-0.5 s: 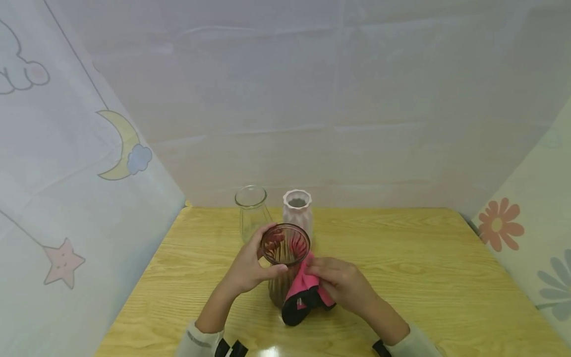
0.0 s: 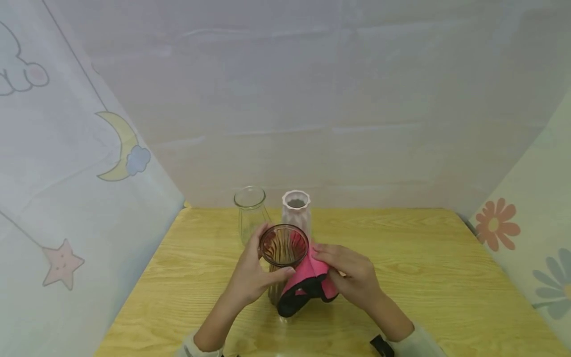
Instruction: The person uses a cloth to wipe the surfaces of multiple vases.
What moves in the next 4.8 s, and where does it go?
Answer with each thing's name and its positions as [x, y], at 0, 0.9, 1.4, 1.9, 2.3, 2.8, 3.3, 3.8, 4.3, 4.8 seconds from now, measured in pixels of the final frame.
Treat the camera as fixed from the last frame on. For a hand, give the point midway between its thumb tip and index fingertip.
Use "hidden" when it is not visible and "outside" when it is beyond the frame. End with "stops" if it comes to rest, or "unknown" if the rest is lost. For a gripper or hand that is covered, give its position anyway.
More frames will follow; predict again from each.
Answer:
pink and black cloth: [310, 281] [303, 289] [316, 292] [311, 274] [306, 286] [306, 293] [318, 273] [311, 272] [306, 283] [308, 286]
right hand: [324, 262] [314, 272] [329, 273] [324, 257] [319, 267] [319, 278] [333, 256] [323, 256] [318, 262] [318, 268]

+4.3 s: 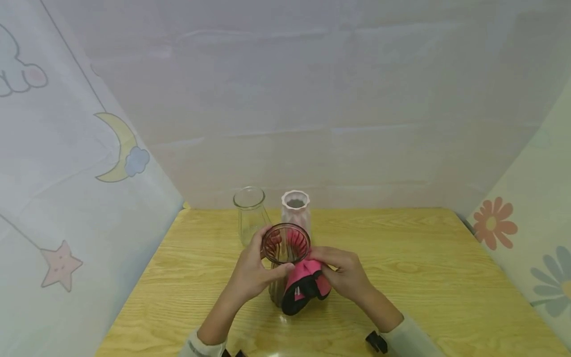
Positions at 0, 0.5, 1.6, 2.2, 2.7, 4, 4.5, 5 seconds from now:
pink and black cloth: [306, 283] [307, 285] [312, 268] [306, 285] [317, 280] [305, 286] [309, 292] [315, 268]
right hand: [318, 261] [317, 267] [324, 251] [317, 265] [328, 256] [317, 267] [320, 276] [329, 248]

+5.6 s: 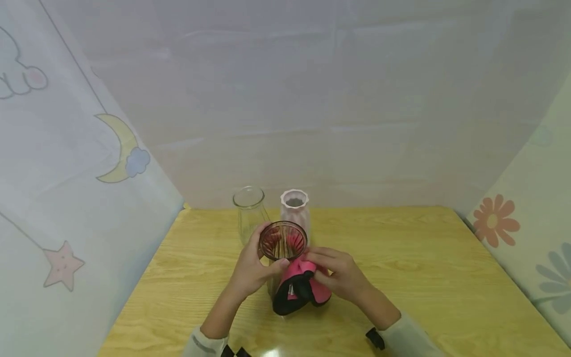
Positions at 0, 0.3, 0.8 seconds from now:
right hand: [312, 266] [314, 274] [316, 280]

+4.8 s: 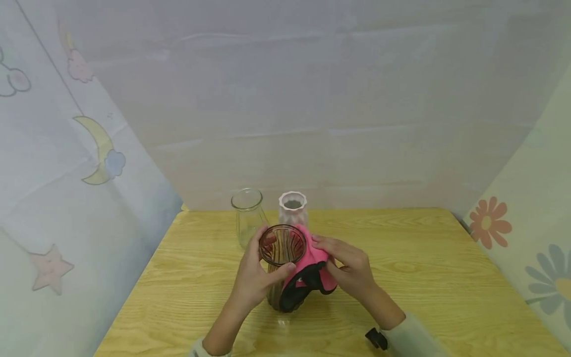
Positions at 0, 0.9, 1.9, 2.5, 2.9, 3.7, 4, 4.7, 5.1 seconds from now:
pink and black cloth: [310, 270] [303, 288] [310, 292] [306, 279] [305, 285] [307, 294] [308, 295] [313, 295] [324, 290]
left hand: [285, 244] [287, 245] [282, 243] [286, 244] [287, 245] [287, 246] [288, 246] [289, 246] [297, 244]
right hand: [326, 251] [314, 266] [322, 273] [319, 256] [316, 264] [318, 276] [319, 278] [324, 278] [336, 271]

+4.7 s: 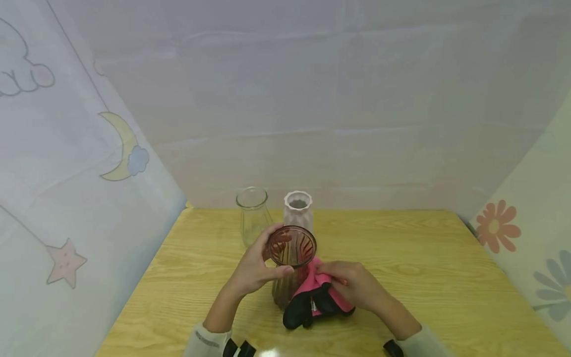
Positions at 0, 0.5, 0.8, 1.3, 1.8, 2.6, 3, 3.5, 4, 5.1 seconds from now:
dark amber ribbed glass vase: [291, 266] [299, 266] [305, 266] [312, 265] [322, 262] [333, 255] [339, 250] [346, 242] [351, 233] [355, 223]
pink and black cloth: [317, 296] [329, 291] [338, 288] [349, 284] [364, 284] [380, 286] [391, 287] [409, 291] [426, 289] [412, 291]
left hand: [294, 246] [302, 244] [308, 242] [317, 240] [326, 237] [341, 230] [347, 225] [355, 216] [360, 207] [364, 196]
right hand: [328, 279] [341, 272] [349, 269] [364, 268] [378, 267] [396, 272] [406, 273] [420, 275] [438, 276] [410, 262]

